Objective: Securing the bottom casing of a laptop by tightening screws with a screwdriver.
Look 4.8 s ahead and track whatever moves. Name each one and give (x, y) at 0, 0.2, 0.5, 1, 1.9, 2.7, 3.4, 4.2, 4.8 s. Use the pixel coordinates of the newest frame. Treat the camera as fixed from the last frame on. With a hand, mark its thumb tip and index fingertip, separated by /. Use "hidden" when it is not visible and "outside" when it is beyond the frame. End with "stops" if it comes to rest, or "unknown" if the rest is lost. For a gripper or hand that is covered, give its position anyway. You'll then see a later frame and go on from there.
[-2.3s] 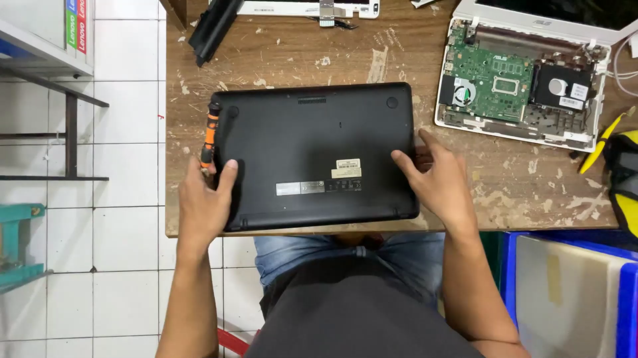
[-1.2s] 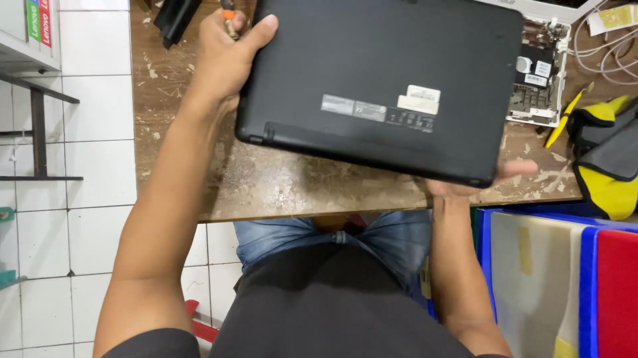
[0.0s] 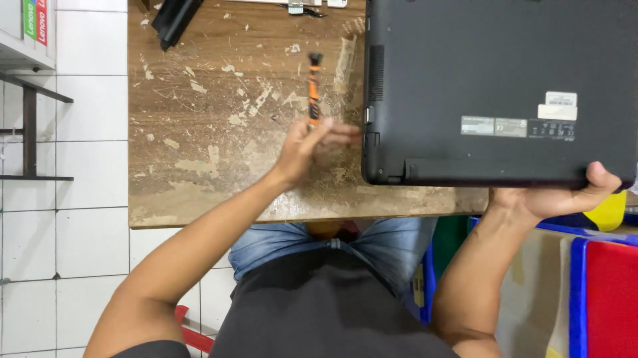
black laptop: (503, 85) (485, 96) (477, 108) (401, 120) (287, 129) (298, 136) (299, 146) (307, 148) (307, 148)
orange and black screwdriver: (314, 94) (349, 113) (245, 32) (216, 96) (155, 87) (217, 93) (223, 105) (264, 79) (278, 56)
left hand: (336, 121)/(345, 134) (353, 133)/(354, 142) (270, 50)/(268, 32) (252, 125)/(249, 125) (176, 108)/(168, 125) (206, 110)/(196, 119) (210, 119)/(197, 132) (254, 85)/(242, 90) (252, 59)/(260, 71)
right hand: (598, 163)/(605, 127) (573, 168)/(580, 133) (559, 176)/(571, 143) (481, 175)/(482, 138) (370, 140)/(375, 136) (374, 136)/(400, 156) (373, 147)/(406, 174) (295, 108)/(296, 58) (281, 59)/(286, 48)

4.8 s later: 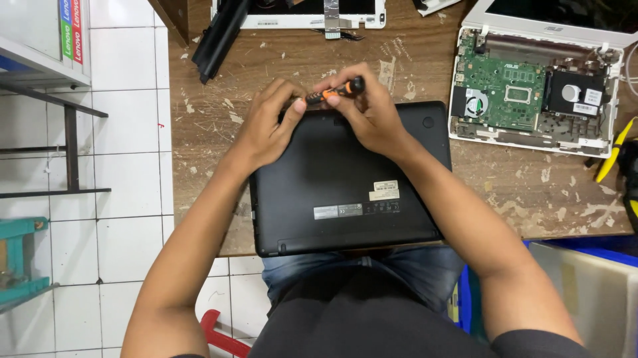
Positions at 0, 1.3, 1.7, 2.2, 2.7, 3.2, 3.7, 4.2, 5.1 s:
orange and black screwdriver: (327, 94) (336, 97) (338, 93) (336, 98) (332, 100) (340, 104) (336, 100) (327, 95) (332, 97)
left hand: (303, 102)/(305, 106) (306, 97)/(313, 84) (314, 99)/(323, 85) (320, 110)/(325, 92) (315, 103)/(318, 78) (337, 107)/(345, 100) (340, 109)/(339, 91) (328, 101)/(332, 86) (327, 108)/(342, 88)
right hand: (330, 98)/(335, 87) (327, 104)/(345, 81) (329, 101)/(343, 77) (328, 103)/(338, 84) (324, 110)/(335, 88) (336, 117)/(341, 70) (327, 106)/(321, 114) (332, 107)/(324, 108) (323, 107)/(339, 104)

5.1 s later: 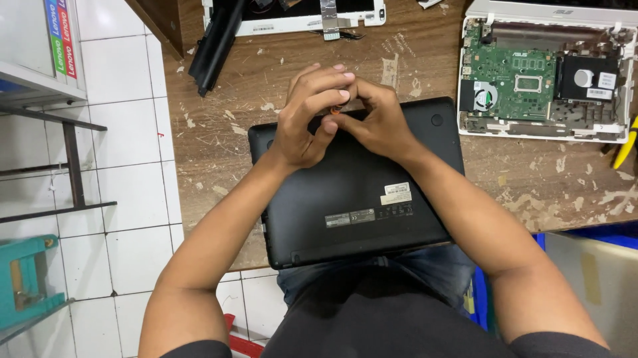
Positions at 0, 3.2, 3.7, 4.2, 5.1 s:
orange and black screwdriver: (336, 107) (333, 100) (326, 95) (330, 95) (331, 101)
left hand: (332, 122)/(346, 99) (336, 107)/(341, 90) (333, 103)/(337, 83) (333, 105)/(340, 81) (332, 119)/(340, 87)

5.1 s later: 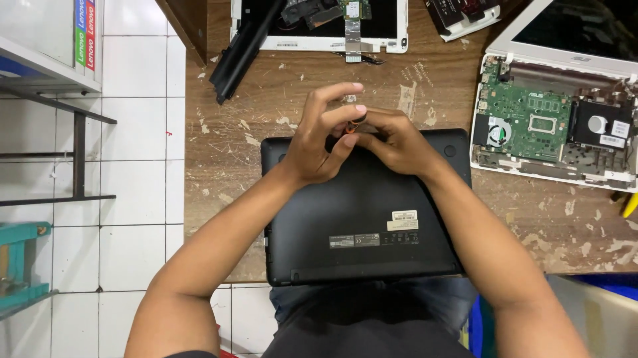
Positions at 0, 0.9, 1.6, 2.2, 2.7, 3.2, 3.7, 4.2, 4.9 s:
orange and black screwdriver: (353, 123) (355, 125) (355, 124) (348, 131) (353, 121) (340, 129) (346, 129) (360, 113) (341, 113)
left hand: (353, 141)/(363, 111) (266, 331)/(275, 252) outside/(288, 271) (337, 109)/(349, 93) (335, 96)/(350, 102) (311, 116)/(309, 128) (336, 135)/(330, 108) (356, 126)/(364, 100) (348, 124)/(347, 98)
right hand: (347, 135)/(339, 133) (343, 141)/(349, 102) (348, 138)/(353, 102) (344, 148)/(346, 114) (348, 139)/(357, 103) (336, 143)/(337, 115) (345, 139)/(355, 94) (355, 124)/(349, 91) (340, 136)/(329, 127)

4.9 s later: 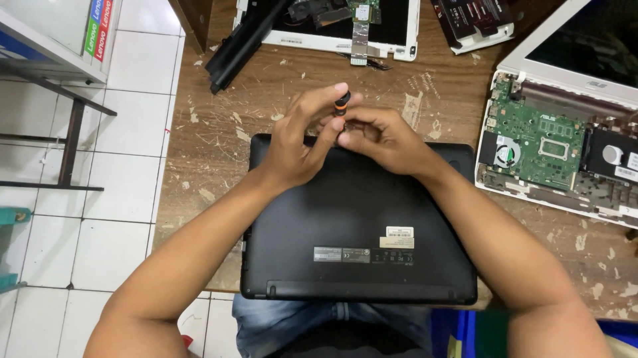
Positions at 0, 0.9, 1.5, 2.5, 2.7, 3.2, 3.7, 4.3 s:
orange and black screwdriver: (340, 110) (337, 124) (336, 121) (354, 117) (372, 99) (387, 94) (370, 111) (253, 107)
left hand: (346, 121)/(348, 91) (343, 132)/(343, 109) (347, 128)/(336, 102) (339, 122)/(335, 83) (329, 138)/(330, 138) (342, 150)/(319, 155) (338, 143)/(297, 148) (254, 150)/(249, 160)
right hand: (337, 138)/(326, 126) (342, 139)/(332, 133) (339, 151)/(337, 128) (341, 137)/(339, 122) (353, 122)/(356, 104) (365, 109)/(383, 93) (350, 126)/(367, 110) (244, 134)/(259, 58)

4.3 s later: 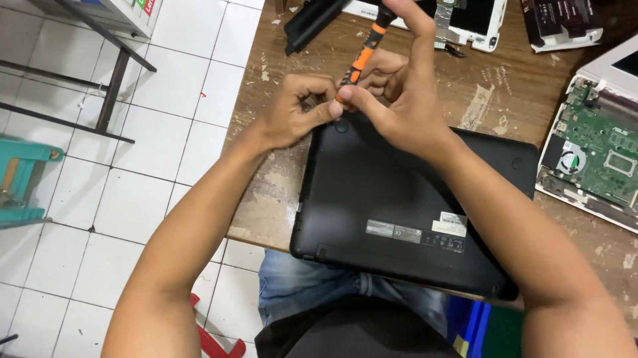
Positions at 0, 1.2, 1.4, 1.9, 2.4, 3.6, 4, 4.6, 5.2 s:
orange and black screwdriver: (360, 62) (346, 75) (342, 80) (340, 80) (341, 82) (325, 82) (355, 66) (355, 68) (342, 74)
left hand: (345, 107)/(329, 119) (327, 78)/(333, 80) (324, 70)/(331, 71) (322, 68)/(332, 71) (311, 62)/(333, 69) (336, 76)/(335, 40) (376, 72)/(379, 36) (359, 63)/(361, 55) (361, 68)/(346, 58)
right hand: (339, 89)/(385, 10) (338, 96)/(362, 47) (334, 101)/(354, 50) (334, 97)/(350, 49) (326, 99)/(352, 54) (327, 103)/(327, 68) (332, 94)/(359, 42) (333, 96)/(334, 61) (333, 101)/(328, 83)

